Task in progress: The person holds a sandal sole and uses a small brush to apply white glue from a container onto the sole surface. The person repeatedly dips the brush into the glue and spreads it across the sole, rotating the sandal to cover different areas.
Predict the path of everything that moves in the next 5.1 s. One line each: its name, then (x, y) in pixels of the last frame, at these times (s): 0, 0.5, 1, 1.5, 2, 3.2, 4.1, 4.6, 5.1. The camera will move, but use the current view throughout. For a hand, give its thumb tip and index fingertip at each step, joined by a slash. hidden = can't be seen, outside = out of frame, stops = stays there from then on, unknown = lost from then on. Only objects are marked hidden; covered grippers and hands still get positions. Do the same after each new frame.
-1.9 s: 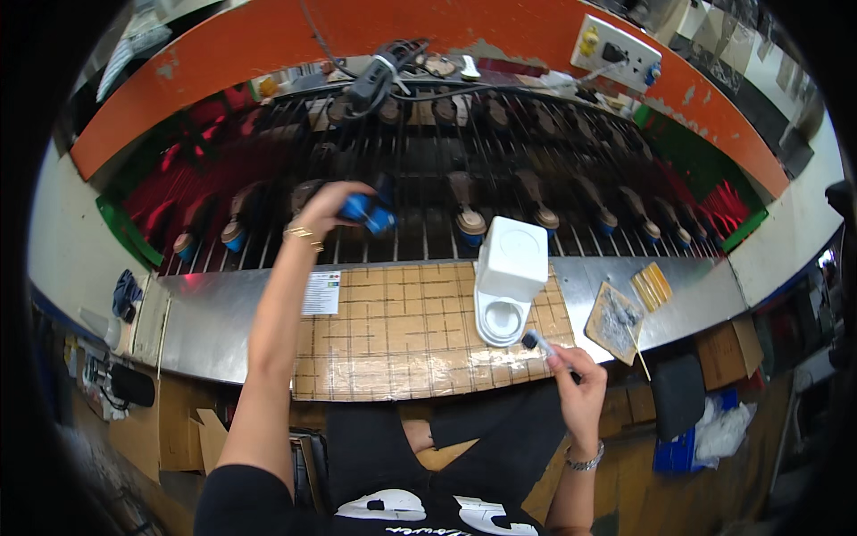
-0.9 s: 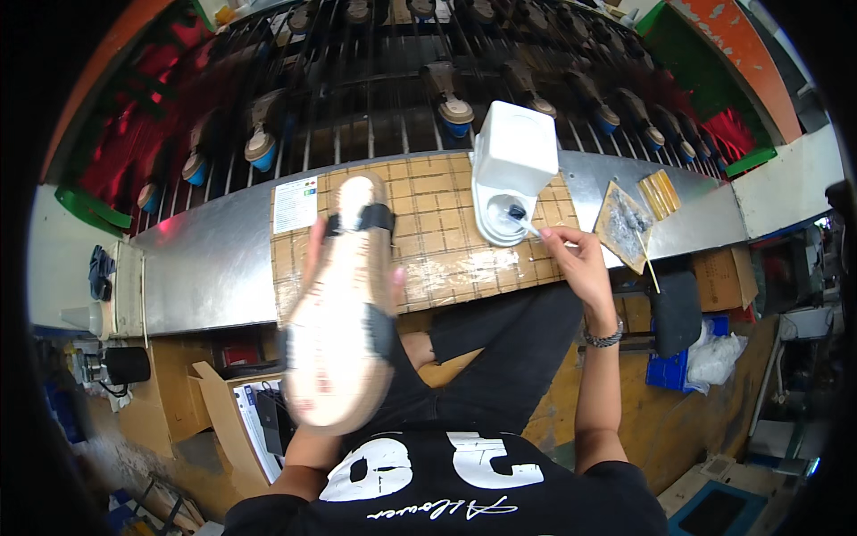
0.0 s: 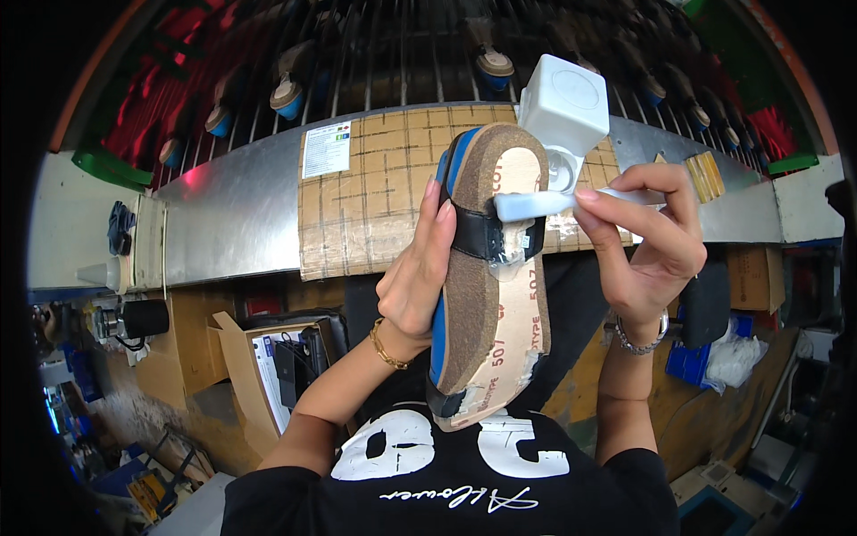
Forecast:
small pale blue glue brush with black bristles: (556, 202) (558, 243) (572, 206) (561, 254) (554, 278) (555, 318) (524, 298) (519, 316) (511, 315)
cork sandal with black straps on blue last: (490, 279) (492, 284) (489, 271) (493, 280) (477, 260) (472, 260) (453, 236) (464, 240) (457, 234)
left hand: (474, 242)/(443, 191) (466, 264)/(443, 207) (478, 243)/(432, 181) (477, 268)/(441, 197) (475, 240)/(395, 166) (474, 219)/(378, 153) (436, 195)/(362, 137) (449, 203)/(375, 132) (442, 200)/(365, 130)
right hand: (578, 212)/(581, 188) (584, 244)/(582, 219) (591, 210)/(598, 185) (589, 260)/(588, 228) (580, 262)/(582, 235) (569, 312)/(577, 291) (552, 292)/(553, 268) (546, 314)/(544, 291) (538, 327)/(534, 311)

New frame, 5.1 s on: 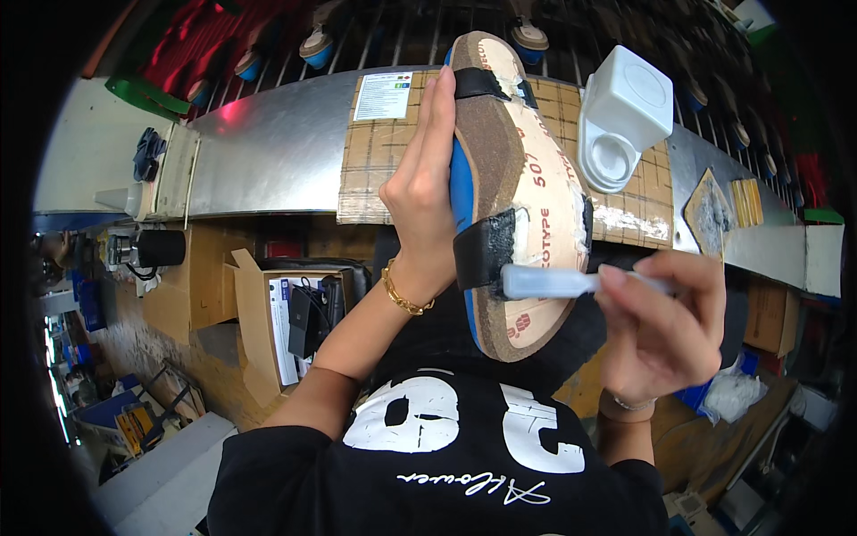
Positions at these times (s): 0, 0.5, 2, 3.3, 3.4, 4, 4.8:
small pale blue glue brush with black bristles: (568, 283) (557, 317) (629, 168) (627, 197) (625, 201) (615, 156) (605, 204)
cork sandal with black straps on blue last: (517, 194) (506, 194) (459, 183) (564, 234) (563, 232) (547, 225) (543, 229)
left hand: (505, 159)/(441, 71) (491, 162)/(462, 87) (350, 122)/(465, 108) (501, 188)/(568, 203) (502, 187)/(567, 201) (442, 129)/(571, 154) (460, 111)/(577, 142)
right hand: (588, 302)/(598, 279) (579, 316)/(573, 297) (644, 183)/(646, 178) (653, 207)/(666, 182) (651, 210)/(664, 185) (629, 196)/(636, 168) (628, 213)/(640, 186)

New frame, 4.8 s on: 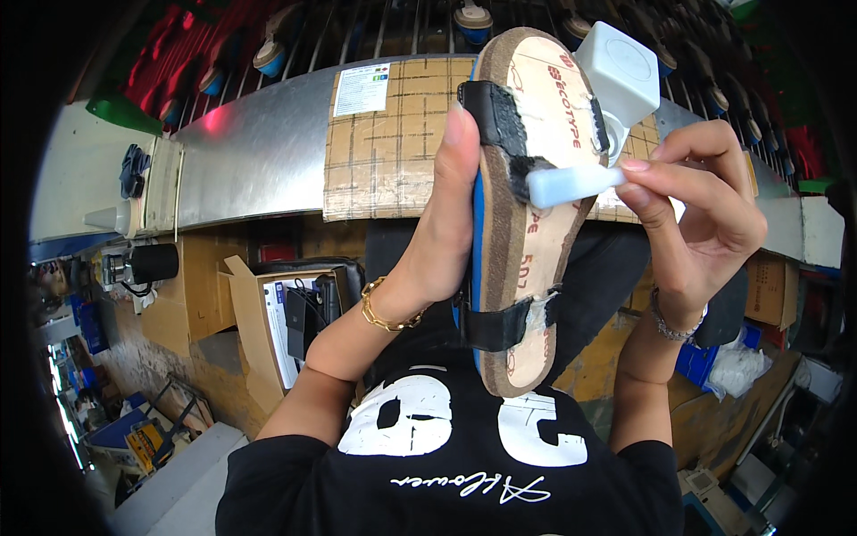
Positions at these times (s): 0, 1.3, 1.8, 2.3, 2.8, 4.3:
small pale blue glue brush with black bristles: (592, 181) (556, 142) (562, 244) (548, 312) (547, 333) (614, 139)
cork sandal with black straps on blue last: (528, 212) (489, 199) (408, 155) (426, 160) (474, 188) (370, 64)
left hand: (428, 95)/(559, 119) (344, 98)/(482, 89) (261, 148)/(346, 69) (274, 118)/(385, 66) (395, 70)/(496, 85) (330, 39)/(377, 40)
right hand: (617, 189)/(627, 160) (587, 193)/(589, 153) (581, 253)/(592, 230) (580, 282)/(577, 265) (566, 301)/(566, 290) (615, 159)/(621, 146)

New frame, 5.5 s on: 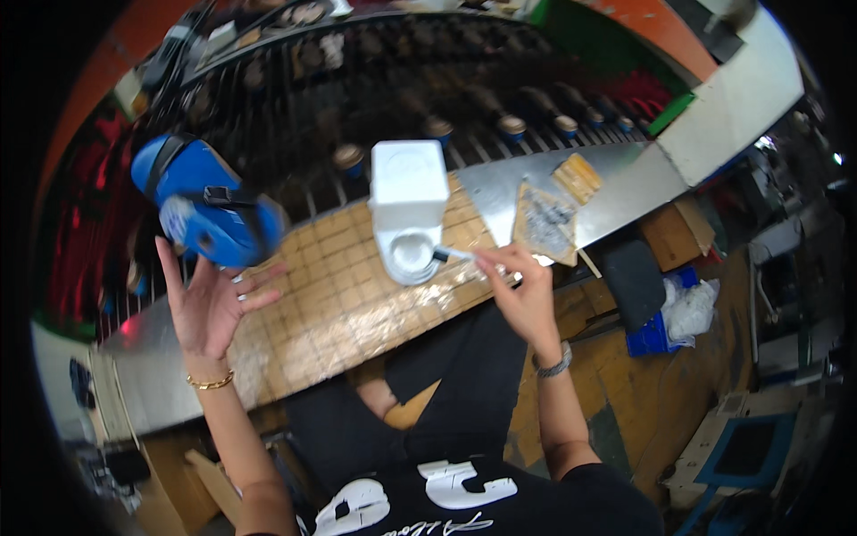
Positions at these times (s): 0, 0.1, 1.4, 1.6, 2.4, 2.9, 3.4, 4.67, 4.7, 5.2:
small pale blue glue brush with black bristles: (461, 256) (455, 251) (386, 306) (390, 280) (402, 289) (394, 321) (409, 359) (373, 367) (374, 367) (406, 436)
cork sandal with black straps on blue last: (208, 201) (237, 284) (376, 359) (373, 366) (373, 362) (365, 350) (360, 354) (331, 354) stops
left hand: (168, 243)/(230, 212) (184, 278)/(230, 243) (341, 363)/(296, 316) (356, 364)/(300, 334) (341, 361)/(280, 316) (353, 353)/(304, 301) (365, 350)/(326, 296) (314, 316)/(239, 291) (312, 315)/(237, 290) (325, 323)/(242, 285)
right hand: (483, 261)/(480, 247) (475, 256)/(473, 244) (420, 305)/(403, 289) (427, 285)/(412, 269) (436, 308)/(421, 290) (430, 330)/(415, 321) (432, 351)/(417, 336) (403, 368)/(381, 352) (405, 369)/(382, 356) (421, 412)/(396, 405)

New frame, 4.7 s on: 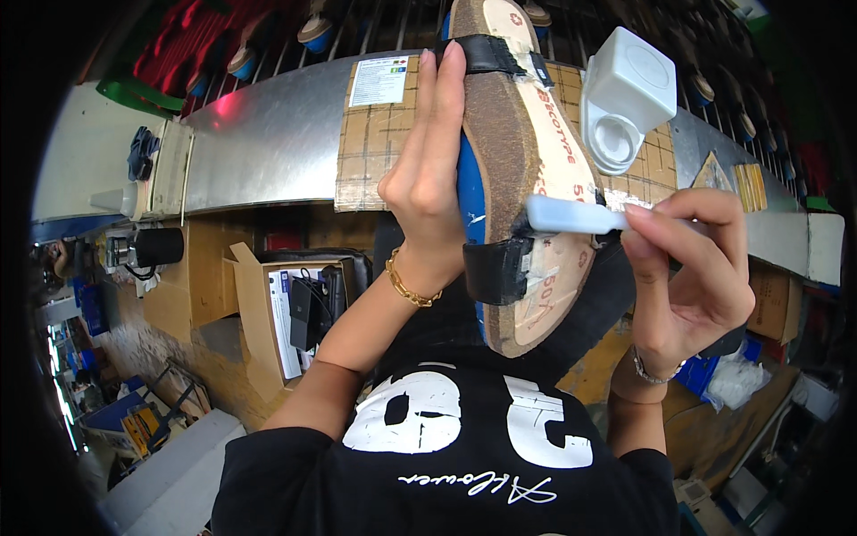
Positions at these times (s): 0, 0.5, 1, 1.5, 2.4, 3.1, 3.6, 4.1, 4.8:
small pale blue glue brush with black bristles: (589, 218) (579, 318) (573, 256) (548, 303) (628, 318) (636, 163) (625, 173) (633, 181) (631, 142)
cork sandal with black straps on blue last: (522, 181) (522, 187) (514, 170) (502, 194) (467, 205) (455, 180) (532, 206) (567, 211) (560, 216)
left hand: (515, 129)/(448, 51) (521, 146)/(449, 53) (490, 127)/(441, 54) (503, 155)/(490, 82) (490, 192)/(501, 117) (370, 109)/(494, 120) (457, 133)/(553, 158) (494, 170)/(576, 209) (455, 123)/(580, 148)
right hand: (612, 241)/(626, 209) (601, 299)/(609, 274) (589, 296)/(599, 278) (589, 308)/(579, 289) (630, 286)/(640, 265) (652, 166)/(647, 167) (646, 183)/(660, 161) (648, 189)/(670, 165) (645, 183)/(653, 153)

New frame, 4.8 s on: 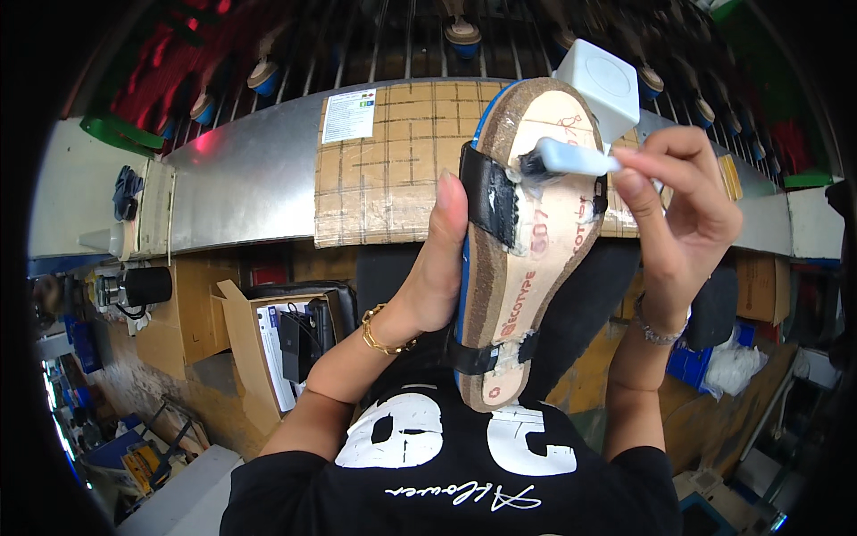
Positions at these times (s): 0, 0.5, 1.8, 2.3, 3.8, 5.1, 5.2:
small pale blue glue brush with black bristles: (589, 162) (565, 185) (549, 291) (547, 305) (533, 282) (542, 343) (540, 181)
cork sandal with black straps on blue last: (525, 241) (518, 234) (492, 238) (485, 234) (427, 189) (482, 239) (485, 231)
left hand: (415, 165)/(543, 171) (419, 150)/(540, 156) (351, 133)/(517, 124) (361, 126)/(501, 125) (305, 119)/(426, 90) (432, 112)/(519, 141) (410, 111)/(514, 134)
right hand: (606, 200)/(610, 170) (597, 202)/(607, 176) (575, 296)/(577, 254) (577, 308)/(573, 274) (560, 306)/(560, 274) (553, 324)/(550, 305) (557, 233)/(563, 213)

